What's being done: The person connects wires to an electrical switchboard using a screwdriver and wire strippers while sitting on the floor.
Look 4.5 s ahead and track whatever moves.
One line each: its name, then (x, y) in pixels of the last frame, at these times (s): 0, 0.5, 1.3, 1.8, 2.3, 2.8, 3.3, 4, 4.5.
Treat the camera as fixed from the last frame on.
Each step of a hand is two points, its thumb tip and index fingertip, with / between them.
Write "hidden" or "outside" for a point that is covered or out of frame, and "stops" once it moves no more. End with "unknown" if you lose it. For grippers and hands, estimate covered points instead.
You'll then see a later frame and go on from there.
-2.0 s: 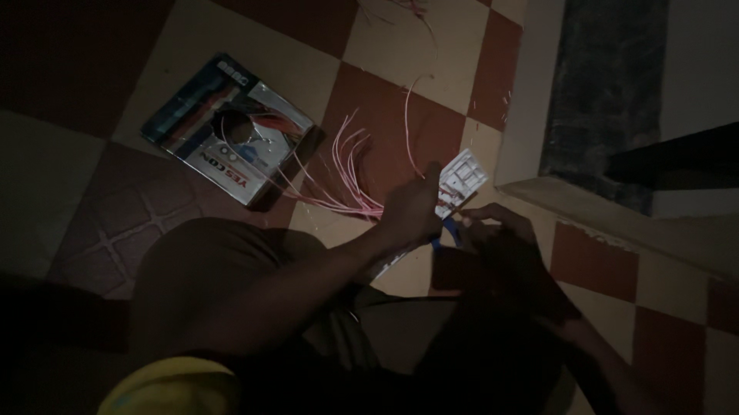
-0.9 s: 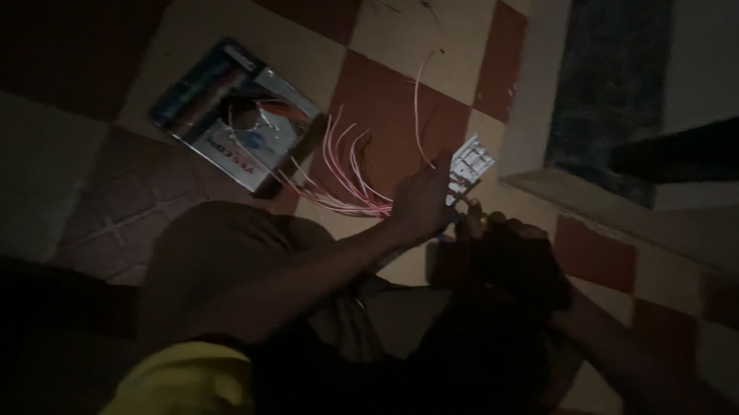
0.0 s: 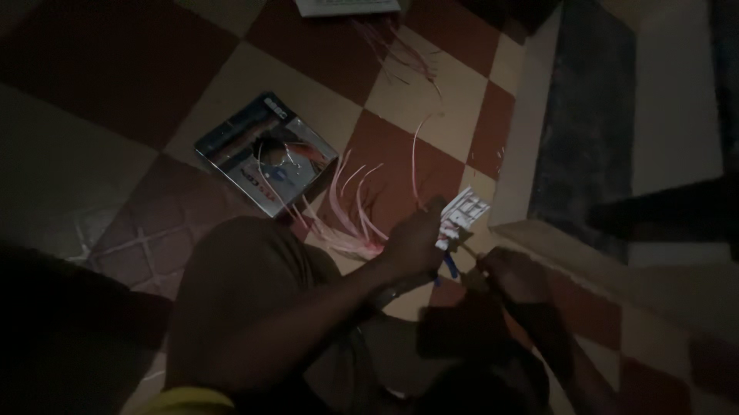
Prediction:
white switchboard with red wires: (443, 236) (425, 289) (433, 240) (434, 237) (432, 238) (433, 231) (413, 234) (409, 248) (419, 247)
yellow-handled screwdriver: (478, 261) (451, 310) (452, 273) (455, 274) (458, 272) (460, 261) (463, 249) (435, 207) (436, 206)
left hand: (442, 241)/(448, 214) (432, 194)/(430, 229) (466, 223)/(479, 208) (461, 227)/(478, 200) (459, 221)/(473, 198) (459, 208)/(470, 192) (419, 187)/(428, 184) (398, 177)/(380, 180) (402, 231)/(391, 224)
right hand: (481, 271)/(486, 269) (447, 330)/(451, 318) (491, 346)/(495, 336) (480, 352)/(485, 339) (470, 342)/(476, 328) (464, 308)/(470, 293) (460, 249)/(473, 232) (441, 206)/(446, 192) (441, 202)/(443, 194)

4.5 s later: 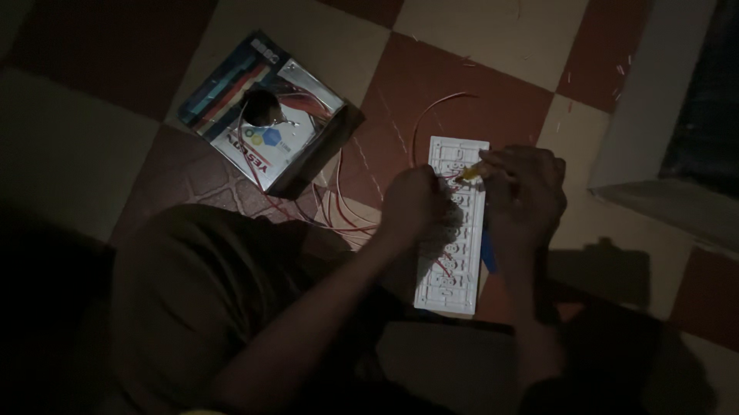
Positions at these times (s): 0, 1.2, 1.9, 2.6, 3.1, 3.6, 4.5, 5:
yellow-handled screwdriver: (475, 172) (469, 169) (467, 176) (470, 175) (459, 182) (463, 171) (468, 164) (465, 165)
left hand: (445, 198)/(432, 189) (353, 158)/(352, 122) (357, 201)/(350, 184) (378, 212)/(385, 195) (416, 209)/(409, 193) (420, 195)/(412, 190) (428, 197)/(421, 181) (428, 178)/(422, 171)
right hand: (484, 165)/(486, 155) (478, 165)/(480, 147) (477, 177)/(479, 156) (499, 170)/(490, 158) (441, 186)/(450, 172) (461, 164)/(464, 149) stops

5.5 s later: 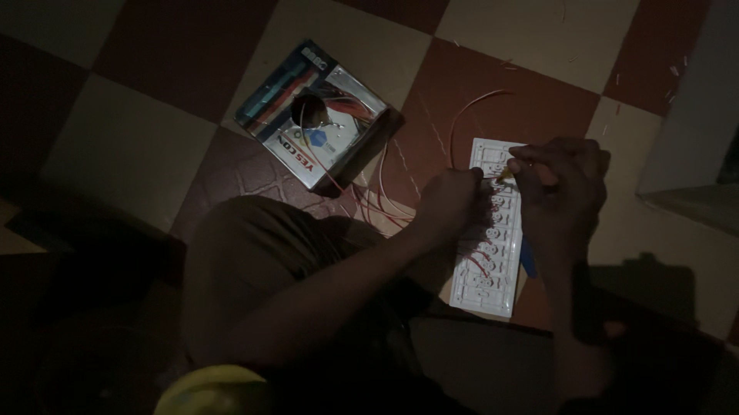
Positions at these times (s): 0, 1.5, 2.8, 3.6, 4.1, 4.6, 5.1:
white switchboard with red wires: (491, 228) (496, 226) (499, 221) (504, 216) (510, 214) stops
yellow-handled screwdriver: (508, 174) (553, 163) (546, 191) (533, 200) (587, 198) (575, 174) (570, 175)
left hand: (487, 191)/(475, 188) (485, 201)/(476, 195) (485, 194)/(488, 190) (485, 184)/(488, 188) (493, 182)/(479, 181) (507, 175)/(478, 157) (497, 175)/(474, 163)
right hand: (512, 168)/(516, 154) (572, 146)/(583, 133) (574, 187)/(595, 185) (549, 214)/(567, 212) (587, 212)/(576, 204) (542, 185)/(552, 182) (536, 194)/(547, 181)

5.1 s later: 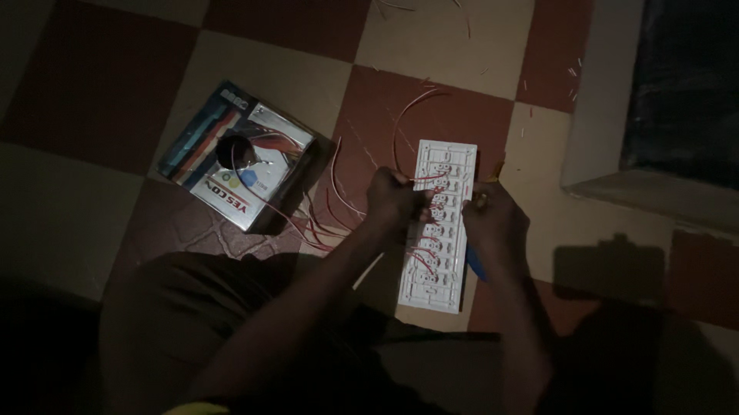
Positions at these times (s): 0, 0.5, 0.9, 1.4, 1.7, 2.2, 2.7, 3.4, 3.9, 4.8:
white switchboard with red wires: (440, 225) (443, 218) (447, 209) (450, 155) (435, 136) (440, 141) (458, 141) stops
yellow-handled screwdriver: (492, 181) (500, 183) (506, 173) (545, 165) (503, 191) (492, 192) (485, 202) (490, 199) (484, 193) (491, 205)
left hand: (427, 190)/(405, 181) (434, 188)/(429, 188) (442, 192)/(438, 168) (441, 157)/(430, 113) (446, 145)/(428, 80) (456, 146)/(444, 82) (458, 158)/(458, 102) (468, 157)/(473, 98) (470, 160)/(473, 92) (475, 151)/(477, 92)
right hand: (465, 203)/(474, 189) (472, 205)/(487, 189) (481, 200)/(499, 183) (552, 176)/(557, 164) (504, 201)/(521, 185) (495, 202)/(504, 187) (489, 211)/(485, 213) (499, 195)/(483, 216) (488, 205)/(489, 210) (483, 212)/(498, 207)

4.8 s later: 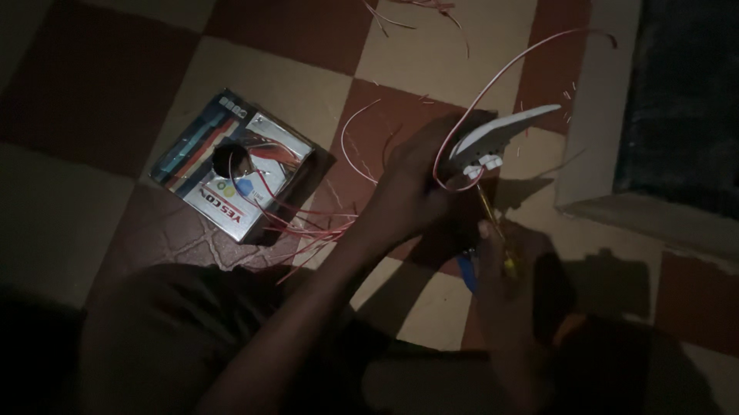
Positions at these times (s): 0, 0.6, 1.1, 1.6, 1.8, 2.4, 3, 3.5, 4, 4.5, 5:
white switchboard with red wires: (471, 164) (470, 162) (474, 160) (478, 165) (469, 173) (455, 173) (448, 174) (452, 175) (445, 186) (432, 169) (432, 166)
yellow-handled screwdriver: (495, 228) (493, 226) (499, 226) (499, 227) (499, 232) (468, 224) (464, 221) (478, 237) (454, 223) (489, 229) (488, 226)
left hand: (485, 175)/(490, 118) (477, 179)/(487, 122) (475, 177)/(489, 118) (482, 183)/(491, 126) (484, 187)/(504, 111) (485, 179)/(509, 135) (469, 192)/(502, 123) (488, 188)/(501, 125) (487, 192)/(495, 135) (471, 161)/(484, 120) (463, 157)/(483, 114)
right hand: (488, 236)/(502, 230) (507, 222)/(502, 230) (507, 219)/(498, 219) (505, 227)/(513, 227) (487, 233)/(505, 228) (469, 230)/(474, 230) (464, 238)/(473, 234) (472, 238)/(486, 231) (456, 225)/(451, 236) (477, 221)/(469, 230) (475, 223)/(480, 220)

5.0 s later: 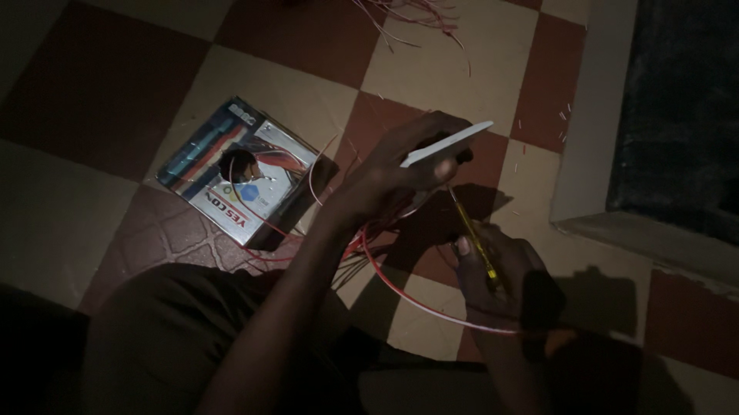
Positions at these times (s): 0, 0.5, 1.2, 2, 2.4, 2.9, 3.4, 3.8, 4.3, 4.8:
white switchboard with red wires: (424, 179) (429, 179) (428, 183) (414, 174) (415, 175) (414, 176) (411, 178) (399, 159) (395, 154) (394, 156)
yellow-handled screwdriver: (476, 239) (471, 228) (466, 222) (459, 235) (456, 239) (442, 219) (446, 220) (450, 237) (436, 230) (427, 217)
left hand: (452, 171)/(472, 132) (437, 137)/(479, 141) (453, 153)/(482, 146) (434, 145)/(466, 133) (436, 145)/(468, 133) (436, 146)/(468, 137) (434, 148)/(466, 131) (398, 120)/(439, 110) (379, 112)/(425, 107) (375, 106)/(418, 110)
right hand: (464, 236)/(469, 233) (467, 239)/(476, 241) (458, 238)/(470, 228) (457, 247)/(464, 236) (447, 241)/(458, 228) (436, 231)/(452, 234) (451, 217)/(451, 225) (436, 238)/(451, 225) (424, 233)/(433, 215) (427, 233)/(432, 221)

